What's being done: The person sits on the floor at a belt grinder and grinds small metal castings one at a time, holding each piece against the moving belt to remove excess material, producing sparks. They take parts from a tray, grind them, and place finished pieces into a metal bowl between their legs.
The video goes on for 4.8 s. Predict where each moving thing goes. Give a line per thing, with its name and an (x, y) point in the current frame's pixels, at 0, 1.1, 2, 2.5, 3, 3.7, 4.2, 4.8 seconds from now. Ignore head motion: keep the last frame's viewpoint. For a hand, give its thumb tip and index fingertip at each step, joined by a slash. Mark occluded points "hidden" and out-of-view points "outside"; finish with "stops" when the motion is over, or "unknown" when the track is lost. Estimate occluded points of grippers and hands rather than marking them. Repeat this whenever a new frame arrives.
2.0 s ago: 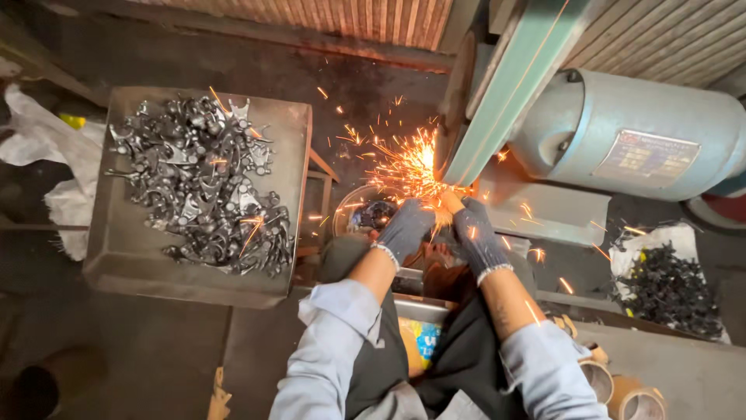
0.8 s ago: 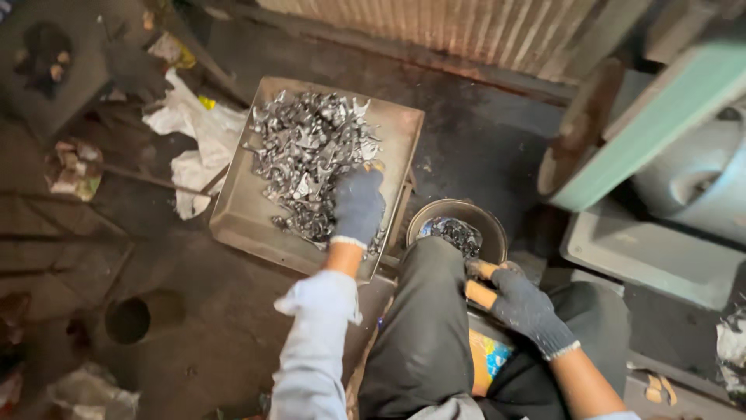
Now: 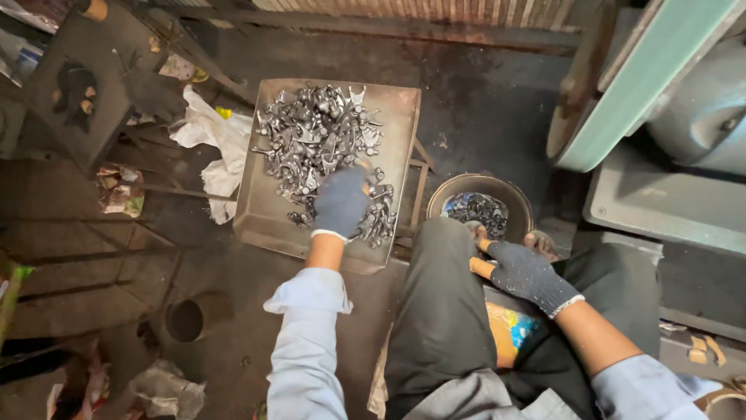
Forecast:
small forked metal casting: hidden (548, 198) (573, 180) (570, 200) (560, 181) (552, 179) (559, 180) (590, 187)
left hand: (363, 178)/(360, 176) (544, 214)/(537, 213) (569, 184)/(576, 184) (557, 217)/(555, 203) (566, 198)/(563, 192) (553, 188)/(561, 183) (556, 187)/(551, 190) (582, 196)/(575, 191)
right hand: (476, 268)/(482, 251) (560, 203)/(535, 202) (581, 183)/(570, 180) (573, 205)/(595, 182) (571, 186)/(574, 189) (561, 180)/(552, 189) (571, 185)/(556, 192) (600, 200)/(586, 192)

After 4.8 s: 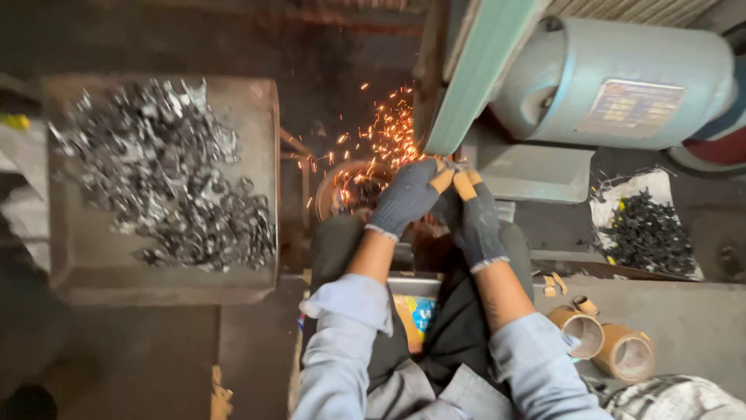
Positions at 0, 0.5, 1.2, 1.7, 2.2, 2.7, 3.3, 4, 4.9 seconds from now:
small forked metal casting: (452, 165) (441, 182) (434, 206) (436, 201) (439, 195) (442, 190) (426, 192) (426, 164) hidden
left hand: (447, 174)/(441, 169) (438, 206)/(443, 181) (435, 243)/(443, 200) (446, 157)/(452, 150) (430, 213)/(428, 194) (452, 210)/(451, 185) (424, 205)/(432, 181) (436, 188)/(436, 189) (263, 162)/(253, 155)
right hand: (462, 175)/(450, 169) (439, 203)/(430, 179) (425, 229)/(432, 188) (424, 182)/(422, 167) (405, 197)/(397, 191) (443, 221)/(428, 191) (424, 204)/(426, 170) (441, 162)/(427, 165) (394, 228)/(392, 210)

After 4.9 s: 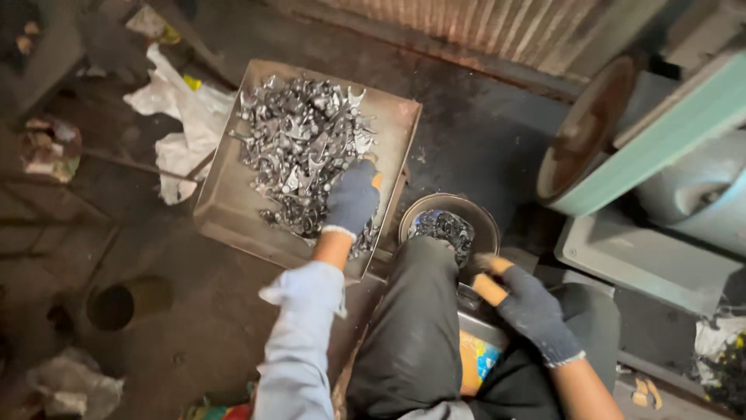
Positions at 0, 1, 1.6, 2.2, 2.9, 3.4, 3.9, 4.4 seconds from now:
small forked metal casting: hidden (524, 216) (550, 221) (543, 244) (532, 215) (536, 220) (530, 213) (545, 224)
left hand: (383, 177)/(375, 168) (533, 226)/(530, 216) (544, 229)/(549, 227) (525, 262)/(524, 247) (528, 233)/(522, 228) (536, 228)/(530, 221) (528, 219)/(528, 215) (545, 230)/(538, 233)
right hand: (486, 278)/(488, 259) (532, 220)/(517, 220) (564, 228)/(551, 233) (542, 254)/(550, 238) (539, 216)/(530, 225) (555, 222)/(536, 214) (544, 218)/(530, 220) (563, 229)/(547, 228)

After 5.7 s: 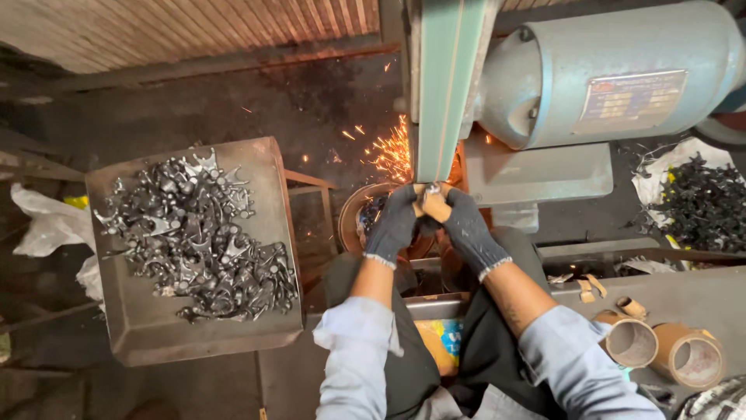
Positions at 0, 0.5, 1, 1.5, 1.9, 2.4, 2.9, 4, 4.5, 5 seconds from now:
small forked metal casting: (429, 192) (452, 249) (428, 195) (429, 209) (425, 195) (452, 173) hidden hidden hidden hidden
small forked metal casting: hidden hidden hidden hidden hidden hidden hidden (419, 181) (442, 181) (453, 193)
left hand: (438, 205)/(444, 195) (467, 270)/(452, 232) (425, 193)/(436, 194) (445, 242)/(432, 202) (439, 213)/(444, 210) (461, 184)/(465, 188) (248, 233)/(247, 231) (423, 191)/(418, 191) (440, 190)/(439, 184) (456, 210)/(450, 192)
right hand: (424, 205)/(419, 201) (450, 242)/(431, 240) (418, 205)/(417, 192) (434, 219)/(421, 208) (435, 187)/(428, 194) (467, 158)/(457, 162) (410, 263)/(407, 237) (421, 188)/(411, 188) (451, 184)/(440, 184) (462, 194)/(466, 170)

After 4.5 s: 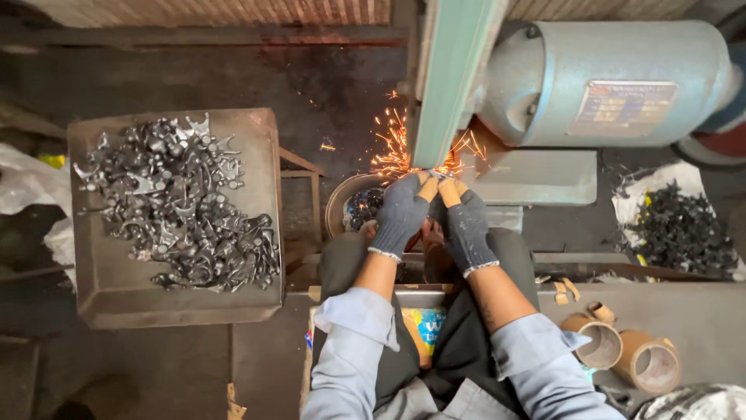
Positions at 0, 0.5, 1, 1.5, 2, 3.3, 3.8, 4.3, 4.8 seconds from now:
small forked metal casting: (435, 174) (445, 187) (420, 171) (422, 175) (428, 172) (452, 173) (436, 192) (435, 202) (437, 224)
left hand: (432, 183)/(431, 178) (446, 204)/(441, 186) (419, 187)/(414, 182) (426, 184)/(414, 180) (423, 185)/(436, 179) (442, 185)/(437, 181) (442, 218)/(445, 194) (436, 221)/(438, 195) (443, 245)/(442, 209)
right hand: (444, 177)/(433, 177) (454, 188)/(460, 165) (418, 173)/(415, 183) (436, 170)/(421, 170) (424, 175)/(427, 183) (455, 184)/(445, 180) (435, 213)/(431, 184) (425, 221)/(431, 185) (438, 238)/(431, 215)

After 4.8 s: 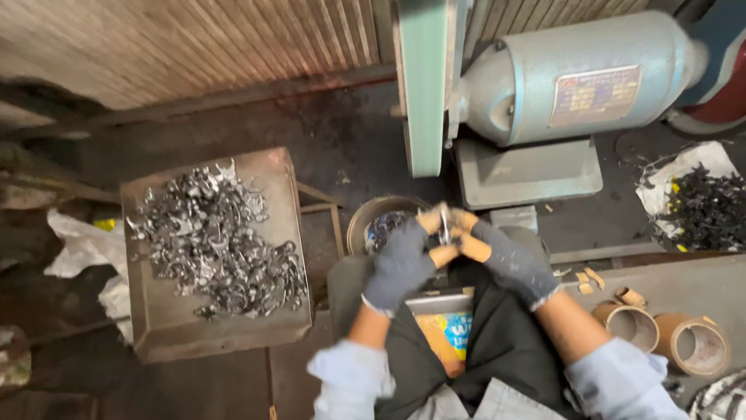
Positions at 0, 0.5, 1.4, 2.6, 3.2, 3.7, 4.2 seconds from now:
small forked metal casting: (445, 229) (427, 195) (433, 196) hidden hidden hidden hidden
small forked metal casting: hidden hidden hidden (381, 233) (422, 188) (433, 183) (444, 179)
left hand: (454, 248)/(448, 214) (430, 206)/(437, 198) (442, 211)/(446, 212) (368, 238)/(349, 215) (427, 197)/(421, 205) (433, 189)/(437, 186) (445, 184)/(450, 181)
right hand: (448, 241)/(439, 221) (423, 206)/(420, 202) (447, 191)/(440, 196) (406, 251)/(397, 245) (431, 189)/(413, 192) (444, 187)/(439, 188) (454, 178)/(447, 179)

